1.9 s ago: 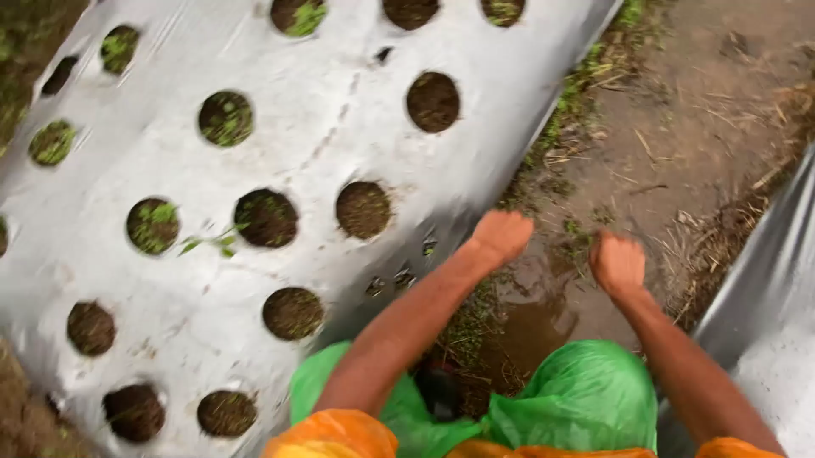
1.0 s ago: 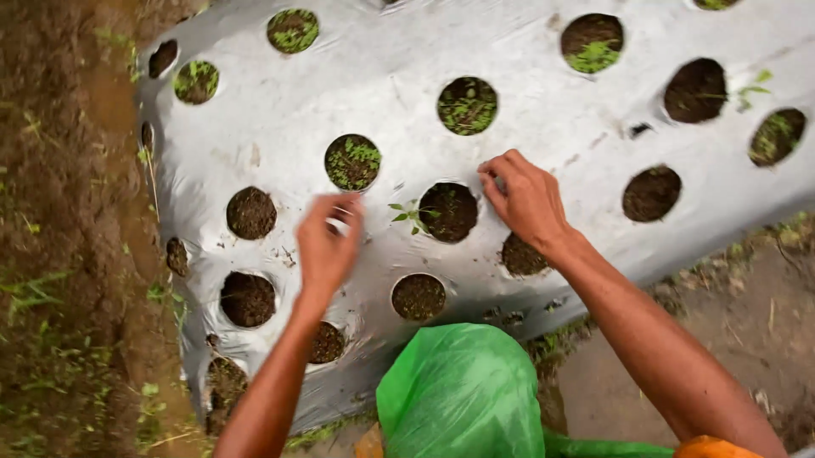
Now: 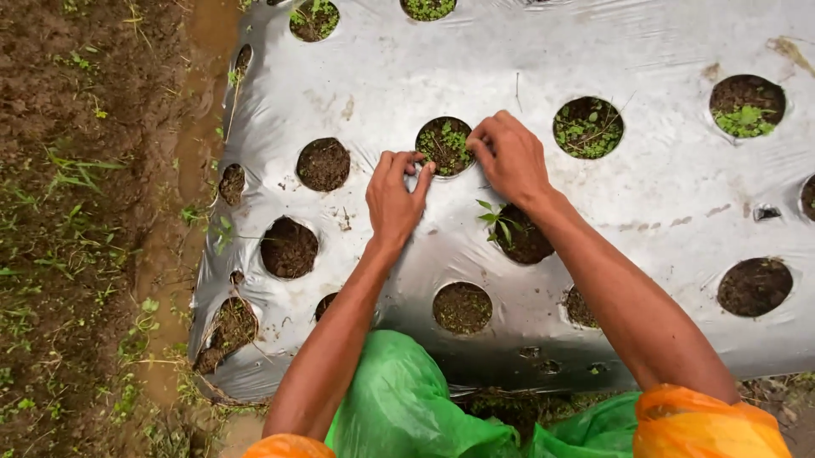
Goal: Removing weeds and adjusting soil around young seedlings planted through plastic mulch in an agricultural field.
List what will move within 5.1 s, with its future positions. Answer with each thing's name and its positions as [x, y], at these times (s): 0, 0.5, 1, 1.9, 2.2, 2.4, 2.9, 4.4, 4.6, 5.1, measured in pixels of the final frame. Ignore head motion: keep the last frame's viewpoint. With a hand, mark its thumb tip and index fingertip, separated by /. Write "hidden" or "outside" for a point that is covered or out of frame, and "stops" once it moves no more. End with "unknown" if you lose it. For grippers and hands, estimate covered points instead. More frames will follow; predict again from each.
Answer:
left hand: [432, 166]/[422, 160] [429, 161]/[420, 154] [427, 160]/[419, 155] [453, 139]/[450, 126] [438, 143]/[440, 142] [419, 140]/[422, 140] [428, 140]/[433, 146] [417, 145]/[423, 145] [427, 167]/[432, 152] [417, 146]/[427, 145]
right hand: [470, 144]/[472, 143] [464, 141]/[467, 138] [461, 142]/[463, 136] [468, 137]/[465, 130] [473, 142]/[466, 134] [471, 139]/[467, 134] [474, 138]/[467, 134] [471, 141]/[469, 142] [467, 161]/[466, 152] [461, 152]/[457, 146]

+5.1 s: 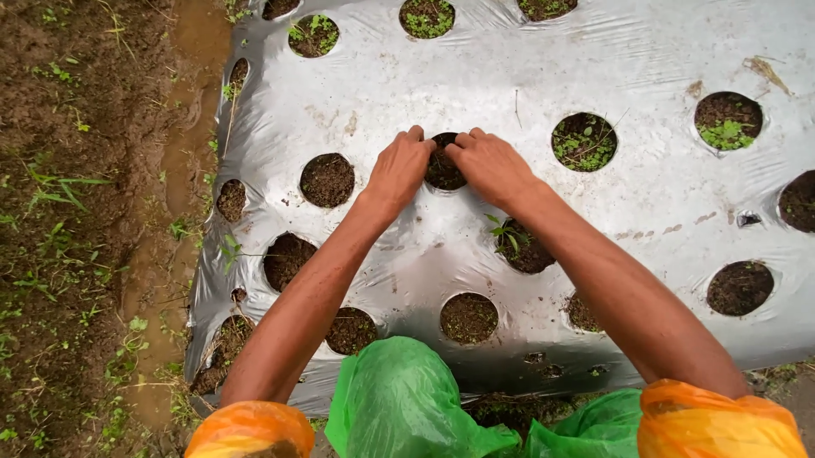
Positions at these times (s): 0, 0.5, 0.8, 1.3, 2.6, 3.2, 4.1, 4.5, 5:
clump of small green weeds with soil: [442, 160] [444, 160] [444, 159] [444, 160] [431, 159] [425, 163] [453, 148] [441, 154] [411, 158]
left hand: [420, 160]/[429, 159] [425, 161]/[432, 153] [425, 169]/[431, 158] [427, 175]/[434, 162] [414, 164]/[418, 157] [413, 172]/[413, 161] [445, 161]/[452, 123] [429, 176]/[429, 155] [406, 162]/[415, 155]
right hand: [463, 165]/[459, 160] [463, 163]/[454, 155] [464, 167]/[461, 164] [452, 174]/[452, 162] [441, 166]/[440, 150] [431, 179]/[427, 158] [444, 134]/[442, 129] [451, 160]/[443, 148] [434, 180]/[422, 166]

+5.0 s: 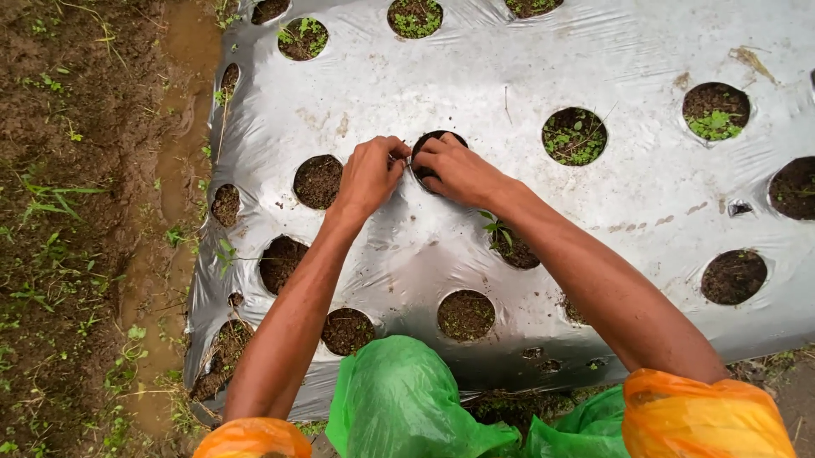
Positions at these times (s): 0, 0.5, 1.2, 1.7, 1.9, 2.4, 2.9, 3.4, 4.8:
clump of small green weeds with soil: [404, 159] [403, 159] [399, 162] [400, 160] [402, 159] [400, 161] [406, 161] [438, 153] [584, 217]
left hand: [399, 163]/[408, 156] [400, 167]/[409, 159] [400, 167]/[409, 157] [400, 168]/[408, 157] [401, 167]/[408, 156] [399, 167]/[406, 156] [406, 170]/[412, 158] [432, 180]/[431, 154] [591, 228]/[618, 221]
right hand: [427, 180]/[415, 167] [441, 184]/[423, 173] [440, 167]/[424, 166] [440, 177]/[434, 170] [445, 174]/[434, 170] [427, 176]/[423, 169] [450, 172]/[434, 170] [444, 150]/[436, 138] [735, 404]/[748, 398]

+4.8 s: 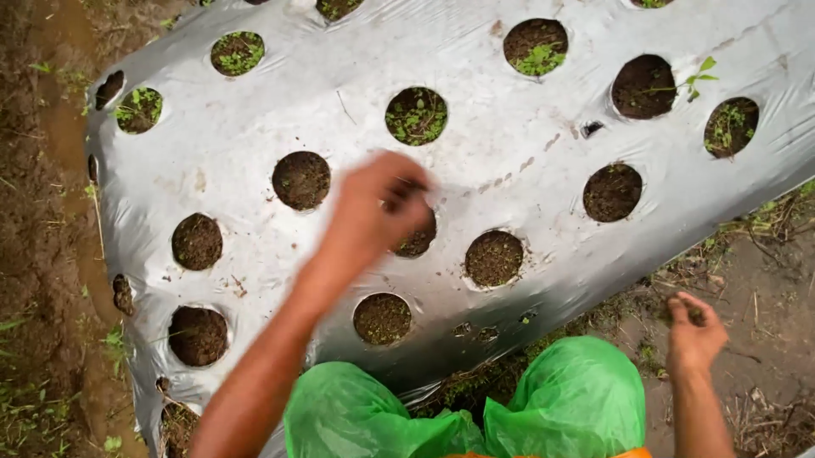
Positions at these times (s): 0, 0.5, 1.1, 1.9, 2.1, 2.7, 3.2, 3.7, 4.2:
left hand: [414, 201]/[430, 187] [641, 297]/[668, 287] [422, 171]/[436, 162] [397, 136]/[395, 132] [394, 131]/[392, 130] [402, 129]/[399, 110] [396, 124]/[400, 121] [384, 124]/[389, 121] [381, 122]/[386, 118]
right hand: [671, 303]/[679, 294] [631, 357]/[657, 340] [550, 185]/[550, 177] [437, 115]/[435, 117] [434, 120]/[436, 120] [429, 126]/[431, 115] [434, 119]/[437, 119] [423, 121]/[425, 118] [421, 112]/[419, 111]

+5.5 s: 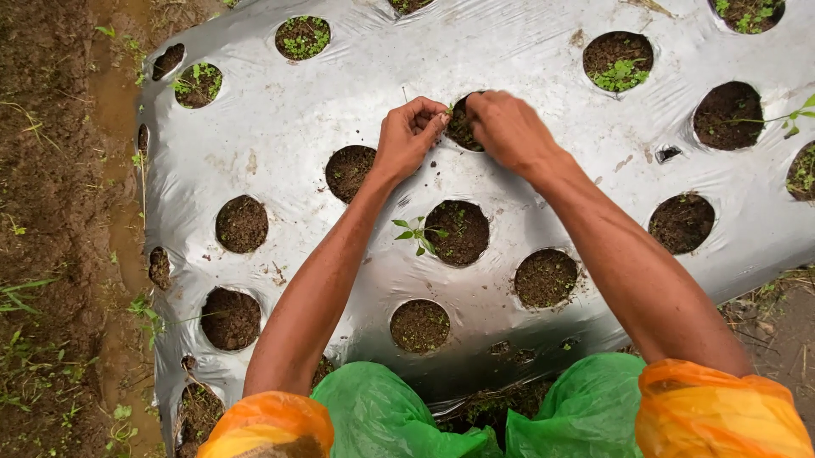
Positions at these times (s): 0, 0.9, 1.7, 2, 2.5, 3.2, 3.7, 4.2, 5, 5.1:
right hand: [480, 131]/[474, 127] [489, 124]/[487, 116] [489, 140]/[477, 130] [477, 148]/[465, 132] [500, 114]/[495, 110] [493, 134]/[486, 124] [490, 149]/[490, 136] [473, 139]/[465, 127] [488, 134]/[485, 129] [471, 143]/[475, 129]

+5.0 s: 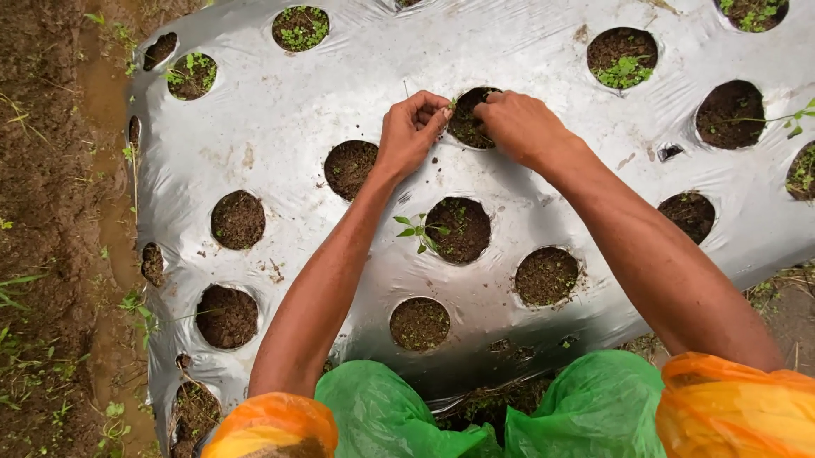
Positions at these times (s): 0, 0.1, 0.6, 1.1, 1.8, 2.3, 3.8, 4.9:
right hand: [490, 129]/[487, 124] [473, 138]/[477, 125] [495, 142]/[493, 134] [482, 143]/[477, 135] [503, 118]/[491, 111] [485, 129]/[477, 123] [482, 142]/[484, 131] [471, 134]/[470, 113]

